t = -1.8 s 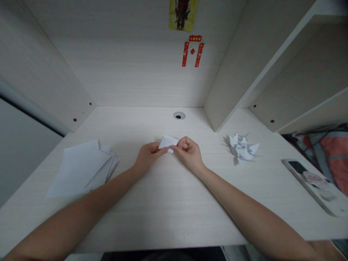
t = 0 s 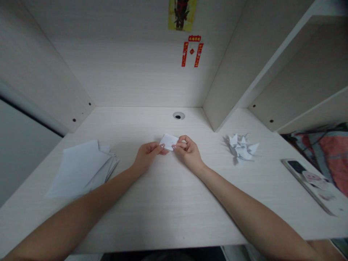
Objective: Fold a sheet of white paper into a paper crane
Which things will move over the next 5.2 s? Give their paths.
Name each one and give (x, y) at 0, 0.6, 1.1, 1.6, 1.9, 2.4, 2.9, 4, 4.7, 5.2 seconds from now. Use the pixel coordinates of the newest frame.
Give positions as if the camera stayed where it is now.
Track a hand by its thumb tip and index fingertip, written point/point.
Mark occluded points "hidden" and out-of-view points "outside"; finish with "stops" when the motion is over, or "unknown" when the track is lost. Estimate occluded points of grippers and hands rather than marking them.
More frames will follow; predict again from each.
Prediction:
folded white paper: (169, 142) (171, 147) (169, 150) (163, 145) (165, 146) (167, 150) (165, 147) (167, 143) stops
left hand: (165, 146)/(166, 152) (166, 148)/(168, 154) (164, 145)/(164, 154) (164, 146)/(164, 141) (165, 146)/(166, 141) (167, 151)/(165, 138) (164, 147)/(163, 139) (165, 147)/(163, 148) (167, 148)/(162, 148) (167, 149)/(165, 143)
right hand: (173, 146)/(179, 143) (172, 147)/(174, 136) (171, 149)/(168, 144) (170, 153)/(165, 145) (167, 155)/(169, 140) (165, 160)/(168, 153) (169, 152)/(166, 148) (171, 148)/(170, 144) stops

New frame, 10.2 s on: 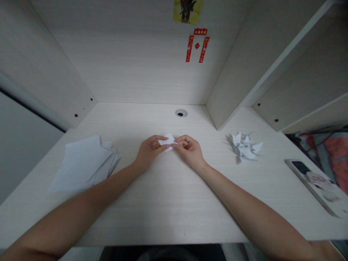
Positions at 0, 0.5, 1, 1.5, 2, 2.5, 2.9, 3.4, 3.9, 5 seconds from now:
left hand: (169, 147)/(167, 141) (168, 146)/(167, 140) (167, 146)/(167, 140) (168, 144)/(163, 131) (169, 146)/(168, 137) (168, 146)/(169, 143) (168, 145)/(169, 143) (167, 143)/(167, 142) (167, 144)/(168, 142) (168, 145)/(166, 139)

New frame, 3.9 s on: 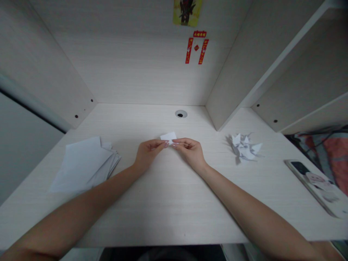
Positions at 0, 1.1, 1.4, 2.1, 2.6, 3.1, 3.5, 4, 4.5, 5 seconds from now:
left hand: (168, 145)/(168, 143) (168, 146)/(166, 140) (168, 145)/(165, 141) (167, 145)/(158, 146) (166, 144)/(160, 146) (166, 141)/(159, 138) (167, 143)/(160, 136) (168, 145)/(162, 137) stops

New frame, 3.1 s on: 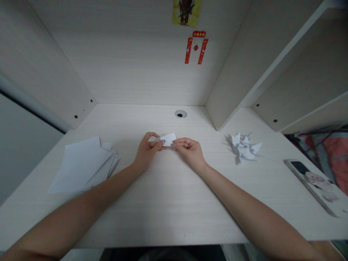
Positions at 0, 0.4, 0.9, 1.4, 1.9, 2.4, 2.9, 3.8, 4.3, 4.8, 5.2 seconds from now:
folded white paper: (168, 139) (168, 139) (169, 139) (169, 138) (169, 138) (167, 140) (168, 141) (167, 140) (167, 141) (170, 150) (170, 144)
left hand: (166, 142)/(159, 138) (166, 143)/(160, 136) (167, 146)/(162, 137) (169, 146)/(163, 137) (168, 147)/(163, 136) (169, 147)/(163, 138) (169, 147)/(164, 141) (167, 145)/(164, 138) (166, 143)/(164, 136) (167, 146)/(168, 136) (167, 145)/(168, 138)
right hand: (173, 146)/(174, 143) (174, 145)/(174, 142) (175, 143)/(175, 140) (175, 144)/(174, 141) (175, 143)/(175, 141) (172, 146)/(173, 144) (171, 148)/(174, 143) (173, 146)/(173, 143) (175, 145)/(176, 136) (172, 147)/(172, 143) (177, 143)/(172, 139)

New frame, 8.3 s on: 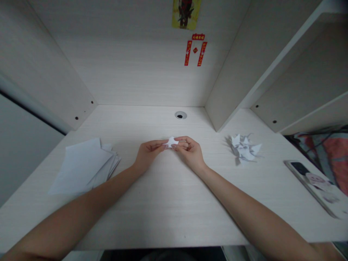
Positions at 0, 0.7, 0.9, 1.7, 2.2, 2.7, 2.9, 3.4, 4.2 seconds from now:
left hand: (167, 147)/(168, 142) (169, 149)/(168, 144) (169, 148)/(167, 140) (169, 149)/(163, 155) (169, 148)/(170, 151) (168, 147)/(172, 149) (170, 149)/(171, 153) (169, 150)/(172, 154) (171, 153)/(172, 156)
right hand: (174, 146)/(175, 141) (172, 148)/(176, 143) (172, 147)/(176, 143) (173, 147)/(176, 142) (174, 146)/(177, 141) (176, 144)/(179, 139) (175, 145)/(178, 134) (173, 146)/(175, 151) (173, 144)/(173, 147)

